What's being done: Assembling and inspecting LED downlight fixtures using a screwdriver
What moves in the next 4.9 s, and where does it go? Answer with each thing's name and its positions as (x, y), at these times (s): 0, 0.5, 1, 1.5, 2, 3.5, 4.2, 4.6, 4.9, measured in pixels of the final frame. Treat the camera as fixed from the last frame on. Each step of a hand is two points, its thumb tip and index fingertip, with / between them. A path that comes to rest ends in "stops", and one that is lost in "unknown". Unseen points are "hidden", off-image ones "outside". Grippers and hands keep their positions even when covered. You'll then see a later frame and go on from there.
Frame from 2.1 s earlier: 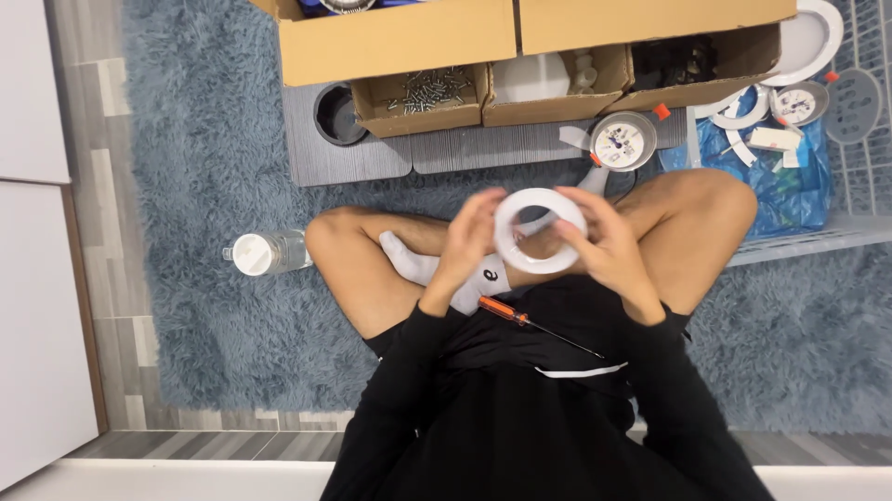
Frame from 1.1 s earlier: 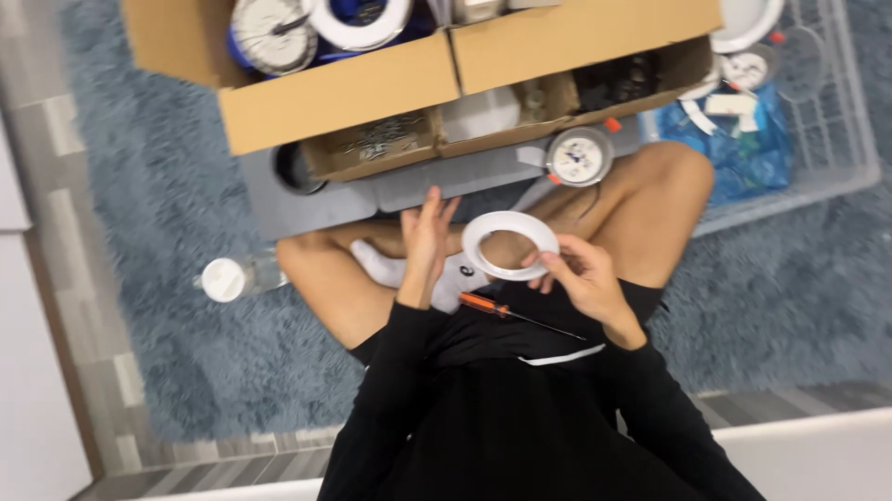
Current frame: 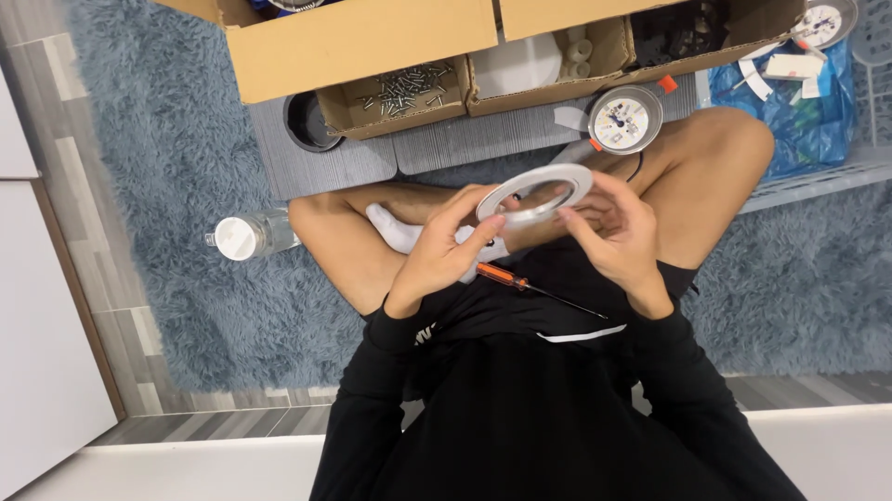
small white trim ring: (535, 195) (537, 213) (527, 199) (524, 198) (521, 212) hidden hidden hidden hidden
orange-handled screwdriver: (528, 287) (528, 287) (528, 287) (528, 287) (528, 287) (514, 282) (578, 284) (732, 274) (737, 223)
grey LED housing with orange clips: (624, 120) (624, 120) (624, 120) (624, 120) (624, 120) (624, 120) (649, 109) (633, 132) (567, 143)
left hand: (503, 219)/(511, 186) (490, 220)/(486, 205) (478, 215)/(476, 202) (485, 213)/(477, 193) (487, 220)/(483, 196) unknown
right hand: (563, 214)/(581, 172) (568, 203)/(579, 191) (567, 205)/(574, 188) (562, 206)/(573, 189) (560, 212)/(564, 190) (509, 287)/(511, 270) (573, 295)/(569, 277) (754, 280)/(741, 258) (782, 231)/(859, 202)

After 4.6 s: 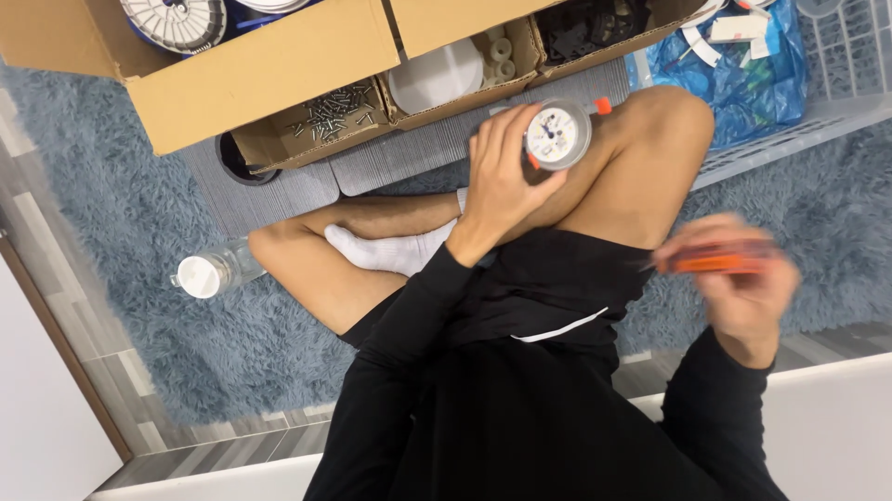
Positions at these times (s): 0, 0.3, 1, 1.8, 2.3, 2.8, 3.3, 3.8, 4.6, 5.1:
orange-handled screwdriver: (683, 262) (671, 215) (553, 163) (548, 164) (543, 166) (538, 168) (478, 179) (468, 171) (454, 177) (488, 142)
grey LED housing with orange clips: (556, 135) (493, 155) (466, 155) stops
left hand: (563, 165)/(533, 108) (502, 179)/(469, 131) (475, 177)/(442, 133) (476, 180)/(445, 133) (476, 181)/(444, 134) (475, 180)/(445, 134) (478, 181)/(444, 131) (470, 182)/(443, 130) stops
right hand: (701, 267)/(689, 244) (713, 222)/(785, 185) (590, 164)/(657, 136) (586, 169)/(652, 141) (588, 169)/(651, 143) (583, 171)/(646, 144) (531, 175)/(527, 161) (529, 163)/(557, 135) (509, 173)/(521, 142) (529, 131)/(582, 74)

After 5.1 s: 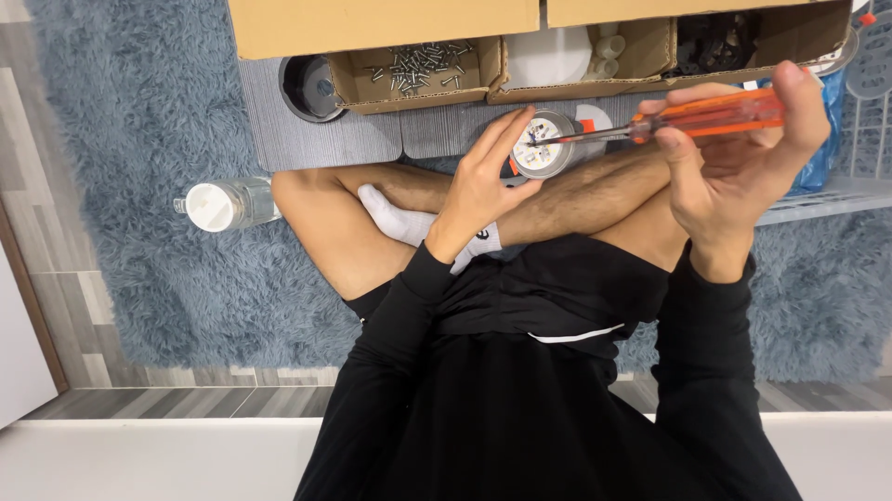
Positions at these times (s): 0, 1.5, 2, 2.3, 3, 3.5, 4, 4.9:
orange-handled screwdriver: (655, 125) (608, 220) (587, 235) (576, 258) (572, 223) (595, 209) (592, 217) (528, 206)
grey LED housing with orange clips: (542, 145) (559, 208) (526, 223) (525, 230) (532, 228) (528, 194) (532, 202) (385, 80)
left hand: (534, 172)/(531, 111) (571, 249)/(574, 169) (484, 223)/(518, 184) (460, 234)/(504, 189) (493, 269)/(509, 186) (515, 236)/(505, 155) (507, 220)/(512, 188) (410, 136)/(352, 68)
right hand: (663, 127)/(778, 78) (597, 218)/(584, 194) (579, 226)/(551, 203) (605, 216)/(546, 221) (586, 191)/(556, 223) (573, 203)/(546, 165) (561, 216)/(553, 169) (515, 207)/(526, 200)

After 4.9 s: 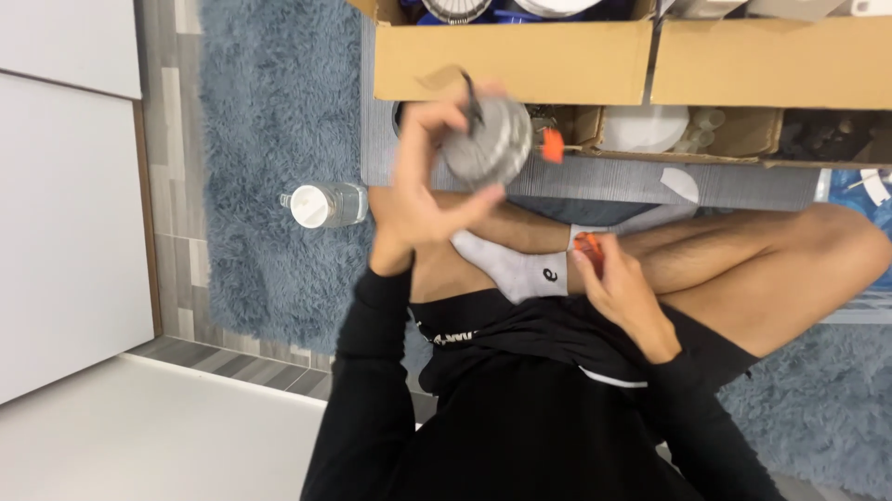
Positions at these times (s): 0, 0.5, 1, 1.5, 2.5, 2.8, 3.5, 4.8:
orange-handled screwdriver: (591, 253) (562, 243) (587, 271) (579, 270) stops
grey LED housing with orange clips: (486, 139) outside outside outside outside outside outside hidden
large white downlight trim ring: hidden hidden outside outside outside (666, 302) (576, 268) (594, 240)
shiny metal downlight housing: hidden hidden hidden hidden hidden hidden (603, 262) (618, 239)
frosted white diffuser disc: hidden hidden outside outside outside (658, 302) (567, 269) hidden
left hand: (499, 188)/(462, 128) outside (524, 117)/(520, 103) (599, 327)/(603, 321) (611, 312)/(614, 305) (615, 315)/(621, 268) (592, 335)/(578, 225) (598, 306)/(590, 198)
right hand: (578, 253)/(589, 248) (554, 251)/(562, 231) (598, 281)/(596, 261) (882, 108)/outside outside (698, 273)/(701, 245) (611, 281)/(584, 218) (608, 275)/(612, 205)

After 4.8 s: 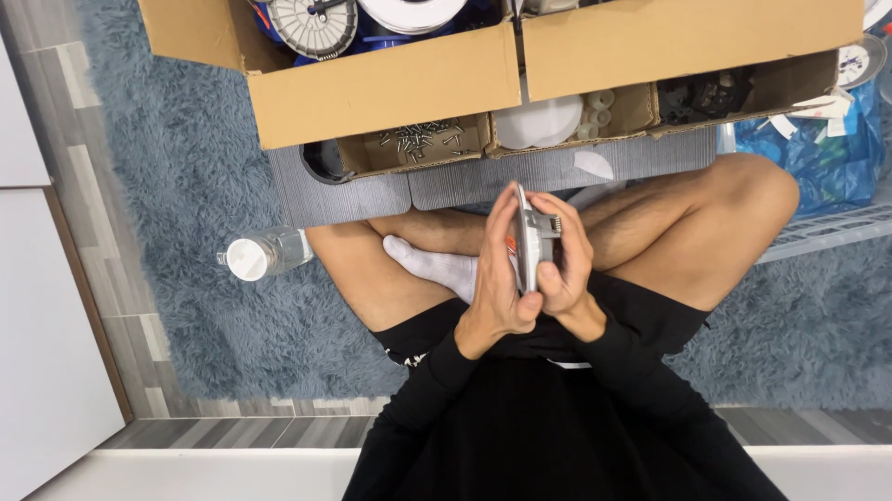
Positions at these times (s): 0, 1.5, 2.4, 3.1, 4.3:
large white downlight trim ring: (524, 239) (471, 233) (451, 237) (460, 222) (492, 246)
shiny metal downlight housing: (542, 237) (567, 232) (526, 216) (511, 202) (511, 202)
frosted white diffuser disc: hidden (473, 233) (447, 247) (484, 253) (556, 115)
left hand: (539, 307)/(512, 199) (426, 229)/(471, 183) (418, 237)/(434, 221) (451, 235)/(460, 229) (460, 276)/(476, 248)
right hand: (545, 272)/(536, 200) (595, 255)/(564, 193) (538, 188)/(537, 192) (550, 240)/(527, 226) (555, 223)/(534, 200)

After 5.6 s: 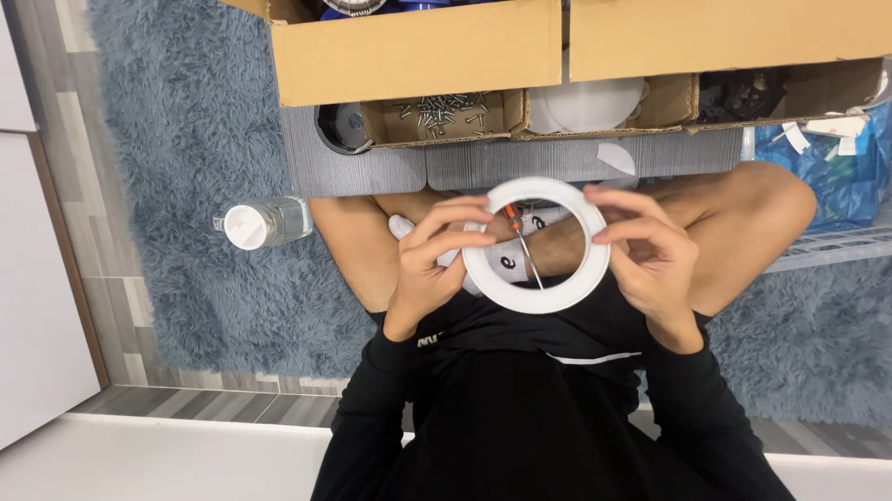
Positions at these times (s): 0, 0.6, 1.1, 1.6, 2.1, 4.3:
right hand: (590, 233)/(595, 235) (589, 227)/(601, 224) (591, 226)/(605, 219) (590, 230)/(600, 227) (593, 231)/(601, 221) (505, 248)/(511, 223)

